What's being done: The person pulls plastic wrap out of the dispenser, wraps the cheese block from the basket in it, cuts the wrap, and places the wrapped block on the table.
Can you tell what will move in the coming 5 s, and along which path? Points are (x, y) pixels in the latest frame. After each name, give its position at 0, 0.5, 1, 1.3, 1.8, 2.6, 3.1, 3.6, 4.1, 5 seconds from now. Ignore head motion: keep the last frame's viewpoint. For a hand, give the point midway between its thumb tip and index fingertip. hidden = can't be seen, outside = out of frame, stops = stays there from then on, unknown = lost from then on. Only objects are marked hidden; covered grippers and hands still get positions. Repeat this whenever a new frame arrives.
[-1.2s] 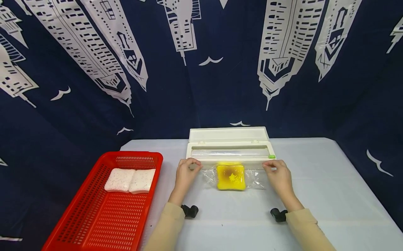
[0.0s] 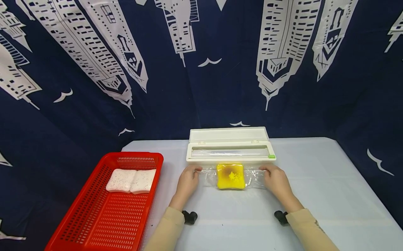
yellow cheese block in plastic wrap: (231, 176) (231, 176) (231, 176) (231, 177) (233, 185) (234, 205) (233, 204) stops
left hand: (205, 171) (215, 168) (210, 171) (208, 169) (207, 175) (207, 192) (213, 197) (225, 202) (225, 200) (212, 190)
right hand: (268, 169) (255, 169) (258, 172) (258, 170) (262, 176) (265, 197) (261, 195) (252, 193) (239, 204) (249, 195)

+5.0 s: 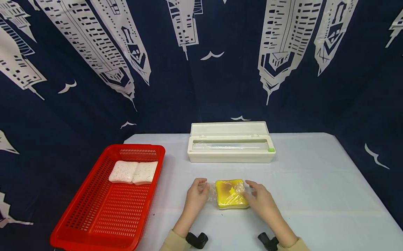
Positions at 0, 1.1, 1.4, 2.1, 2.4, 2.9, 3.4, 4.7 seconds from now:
yellow cheese block in plastic wrap: (232, 194) (231, 195) (230, 195) (230, 194) (230, 194) (229, 194) (230, 195) (240, 192)
left hand: (213, 183) (235, 199) (235, 200) (235, 201) (233, 198) (215, 183) (222, 188) (227, 189)
right hand: (249, 188) (245, 193) (245, 193) (238, 198) (239, 195) (250, 189) (245, 191) (251, 189)

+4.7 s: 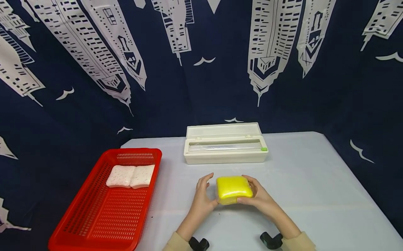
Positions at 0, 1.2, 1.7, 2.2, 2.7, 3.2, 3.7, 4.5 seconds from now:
yellow cheese block in plastic wrap: (234, 190) (288, 169) stops
left hand: (222, 188) (212, 187) (210, 187) (209, 186) (205, 181) (204, 178) (204, 170) (198, 148)
right hand: (245, 186) (300, 167) (300, 168) (302, 169) (295, 164) (270, 168) (259, 169) (261, 151)

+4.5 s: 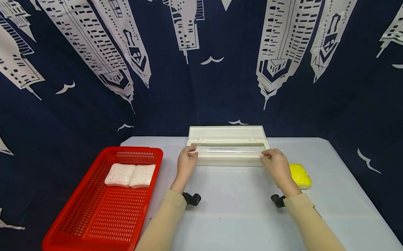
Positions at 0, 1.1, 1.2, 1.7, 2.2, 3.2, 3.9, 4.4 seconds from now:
clear plastic wrap sheet: (229, 151) (230, 150) (230, 150) (230, 149) (229, 149) (230, 140) (225, 142) (222, 142)
left hand: (201, 150) (204, 146) (204, 146) (202, 146) (200, 143) (197, 129) (195, 134) (194, 135)
right hand: (267, 156) (267, 154) (267, 154) (268, 147) (269, 145) (272, 126) (261, 134) (252, 135)

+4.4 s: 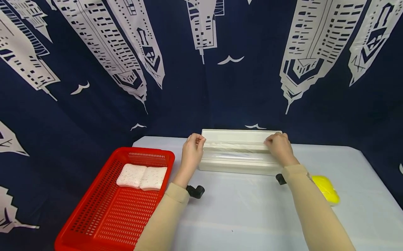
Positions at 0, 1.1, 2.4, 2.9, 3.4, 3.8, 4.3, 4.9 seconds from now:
clear plastic wrap sheet: (237, 148) (245, 147) (247, 123) (249, 139) (249, 162) (248, 202) (248, 214) (247, 210)
left hand: (208, 139) (208, 137) (199, 103) (197, 125) (194, 159) (193, 210) (202, 237) (206, 241)
right hand: (271, 141) (292, 142) (315, 97) (326, 122) (326, 167) (317, 225) outside outside

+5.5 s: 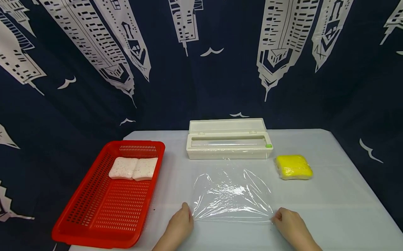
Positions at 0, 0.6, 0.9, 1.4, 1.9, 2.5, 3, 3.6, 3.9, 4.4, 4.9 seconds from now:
white speckled cheese block: (145, 169) (145, 169) (145, 169) (145, 169) (145, 169) (145, 169) (145, 169) (145, 167) (145, 167) (142, 161) (139, 150)
left hand: (195, 214) (195, 215) (195, 213) (195, 206) (189, 191) (129, 146) (143, 155) (149, 166) (149, 166) (145, 160) (141, 150)

